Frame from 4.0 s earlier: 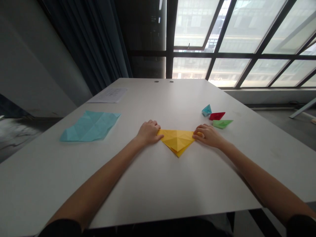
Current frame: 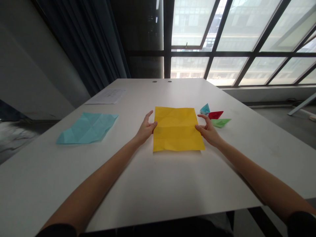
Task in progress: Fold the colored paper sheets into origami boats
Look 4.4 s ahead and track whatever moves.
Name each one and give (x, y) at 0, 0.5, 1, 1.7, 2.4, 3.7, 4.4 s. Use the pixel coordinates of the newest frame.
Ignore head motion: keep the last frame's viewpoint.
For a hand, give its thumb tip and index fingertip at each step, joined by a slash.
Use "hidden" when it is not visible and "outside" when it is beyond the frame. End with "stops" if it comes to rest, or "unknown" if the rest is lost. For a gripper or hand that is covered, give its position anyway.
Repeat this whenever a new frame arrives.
yellow paper sheet: (177, 129) (178, 138) (179, 128) (178, 138) (176, 148) (178, 151) (175, 141)
left hand: (159, 122)/(152, 113) (164, 137)/(166, 132) (163, 132)/(166, 127) (157, 128)/(160, 130) (170, 136)/(169, 138) (172, 138)/(172, 137) (167, 132)/(166, 132)
right hand: (197, 126)/(198, 116) (192, 132)/(190, 130) (196, 128)/(192, 123) (198, 129)/(194, 129) (189, 136)/(186, 135) (187, 134)/(185, 134) (193, 131)/(190, 121)

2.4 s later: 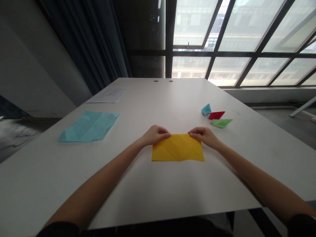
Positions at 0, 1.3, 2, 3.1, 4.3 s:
yellow paper sheet: (178, 147) (180, 151) (176, 140) (177, 146) (178, 153)
left hand: (172, 135)/(171, 138) (174, 138)/(174, 136) (169, 132)/(168, 132) (175, 133)/(173, 135) (178, 138)/(178, 139)
right hand: (190, 135)/(188, 135) (189, 133)/(187, 134) (195, 131)/(191, 121) (187, 144)/(182, 138) (185, 142)/(178, 140)

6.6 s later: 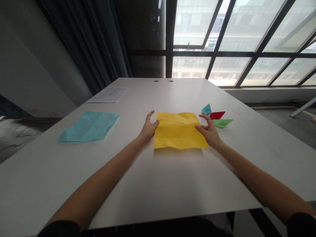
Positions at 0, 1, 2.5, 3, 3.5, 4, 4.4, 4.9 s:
yellow paper sheet: (179, 130) (177, 138) (178, 142) (179, 142) (179, 144) (178, 145) (178, 144) (180, 145)
left hand: (162, 120)/(157, 112) (168, 132)/(168, 127) (173, 140)/(174, 139) (174, 140)/(174, 141) (175, 141)/(175, 141) (175, 141)/(175, 142) (176, 141)/(176, 141) (175, 143)/(179, 141)
right hand: (197, 126)/(197, 117) (190, 134)/(188, 131) (186, 141)/(183, 140) (187, 141)/(184, 141) (186, 139)/(185, 141) (185, 141)/(184, 142) (185, 140)/(183, 142) (193, 136)/(191, 132)

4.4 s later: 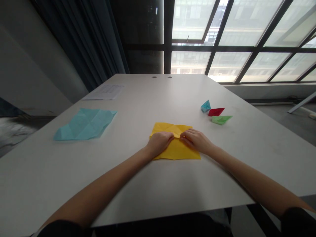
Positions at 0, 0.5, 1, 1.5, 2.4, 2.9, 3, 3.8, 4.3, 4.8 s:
yellow paper sheet: (176, 142) (179, 142) (179, 141) (178, 139) (176, 137) (176, 137) (176, 137) (173, 131) (175, 134) (176, 133)
left hand: (174, 138)/(174, 138) (173, 140)/(177, 139) (174, 143)/(177, 141) (174, 140)/(175, 138) (173, 137)/(170, 139) (173, 136)/(169, 138) (173, 136)/(170, 137) (177, 144)/(180, 142) (176, 142)/(178, 142) (173, 137)/(174, 135)
right hand: (183, 138)/(182, 139) (192, 133)/(190, 129) (191, 135)/(189, 136) (192, 135)/(188, 130) (186, 135)/(185, 133) (184, 142)/(184, 121) (185, 140)/(183, 123) (186, 138)/(182, 137) (186, 139)/(182, 136) (186, 136)/(180, 130)

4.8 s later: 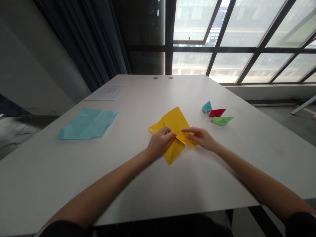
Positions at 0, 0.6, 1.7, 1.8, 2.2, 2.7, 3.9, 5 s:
yellow paper sheet: (177, 134) (178, 134) (179, 138) (179, 140) (180, 141) (179, 141) (177, 132) (177, 137)
left hand: (174, 138)/(175, 136) (172, 137)/(175, 136) (172, 137)/(175, 133) (171, 137)/(176, 134) (172, 138)/(177, 135) (172, 137)/(176, 134) (172, 129)/(174, 130) (174, 135)/(177, 134)
right hand: (187, 137)/(181, 131) (188, 133)/(184, 129) (189, 134)/(185, 130) (189, 134)/(186, 131) (189, 131)/(187, 130) (189, 130)/(188, 130) (188, 132)/(187, 129) (177, 146)/(177, 133)

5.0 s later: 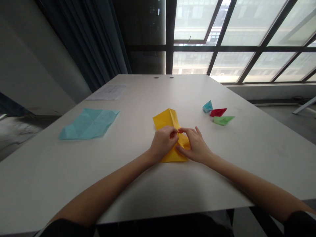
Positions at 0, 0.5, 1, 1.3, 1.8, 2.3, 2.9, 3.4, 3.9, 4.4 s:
yellow paper sheet: (178, 136) (174, 142) (173, 141) (178, 134) (181, 125) (179, 123) (179, 125) (179, 127) (181, 133) (183, 141)
left hand: (175, 135)/(178, 134) (172, 136)/(173, 134) (171, 136)/(173, 133) (174, 133)/(176, 128) (168, 121)/(164, 117) (164, 118)/(159, 106) (160, 119)/(164, 117) (169, 125)/(169, 119) (175, 130)/(175, 128) (179, 134)/(181, 134)
right hand: (178, 146)/(178, 132) (175, 151)/(176, 140) (178, 147)/(177, 139) (187, 132)/(186, 125) (197, 124)/(194, 120) (198, 123)/(195, 119) (196, 125)/(193, 122) (194, 126)/(192, 124) (194, 126)/(193, 126) (191, 136)/(186, 134)

